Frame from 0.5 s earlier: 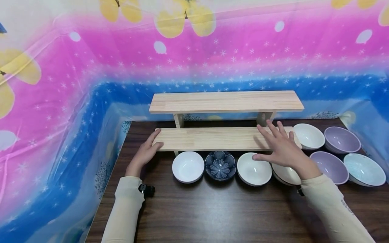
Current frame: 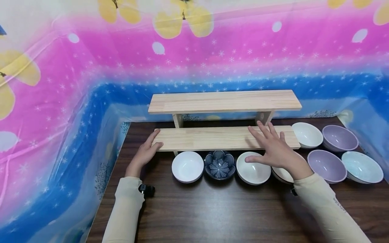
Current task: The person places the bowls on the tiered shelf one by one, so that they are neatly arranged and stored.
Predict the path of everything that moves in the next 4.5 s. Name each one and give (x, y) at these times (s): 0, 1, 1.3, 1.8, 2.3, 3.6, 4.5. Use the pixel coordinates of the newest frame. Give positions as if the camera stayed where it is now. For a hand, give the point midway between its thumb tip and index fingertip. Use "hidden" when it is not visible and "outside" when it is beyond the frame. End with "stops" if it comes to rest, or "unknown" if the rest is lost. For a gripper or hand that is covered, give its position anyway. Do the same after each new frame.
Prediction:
right hand: (241, 142) (220, 148) unknown

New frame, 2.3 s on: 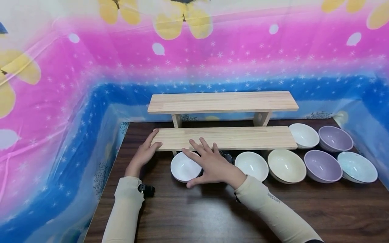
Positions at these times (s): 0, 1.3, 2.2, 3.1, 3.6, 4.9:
small white bowl: (186, 167) (186, 167) (186, 167) (183, 171) (183, 173) (182, 178)

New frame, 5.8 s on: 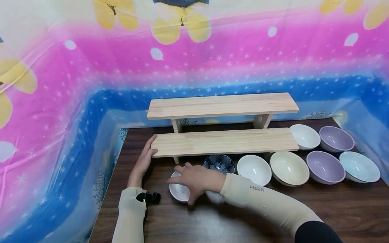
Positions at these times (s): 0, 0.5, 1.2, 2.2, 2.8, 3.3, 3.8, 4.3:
small white bowl: (184, 184) (183, 185) (180, 183) (178, 179) (177, 177) (175, 175) (174, 172) (172, 169)
right hand: (175, 190) (174, 190) (172, 189) (170, 184) (170, 183) (167, 181) (166, 178) (163, 175)

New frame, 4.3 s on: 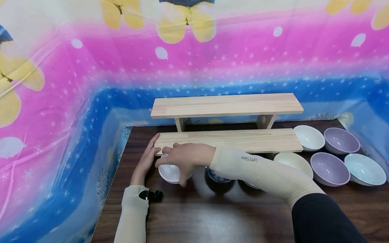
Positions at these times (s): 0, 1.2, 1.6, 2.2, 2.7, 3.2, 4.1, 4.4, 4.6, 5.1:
small white bowl: (175, 168) (176, 159) (178, 156) (178, 154) (177, 151) (177, 145) (173, 133) (174, 130) (173, 128) (172, 121)
right hand: (166, 174) (166, 164) (167, 160) (167, 158) (167, 155) (165, 151) (163, 138) (163, 135) (163, 133) (161, 127)

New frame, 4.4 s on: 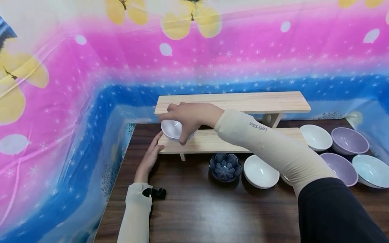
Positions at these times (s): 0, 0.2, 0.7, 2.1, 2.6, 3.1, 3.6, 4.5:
small white bowl: (177, 128) (177, 126) (175, 119) (178, 101) (178, 97) (176, 97) stops
right hand: (167, 133) (166, 131) (165, 125) (165, 106) (164, 100) (161, 100) (159, 100) (160, 103)

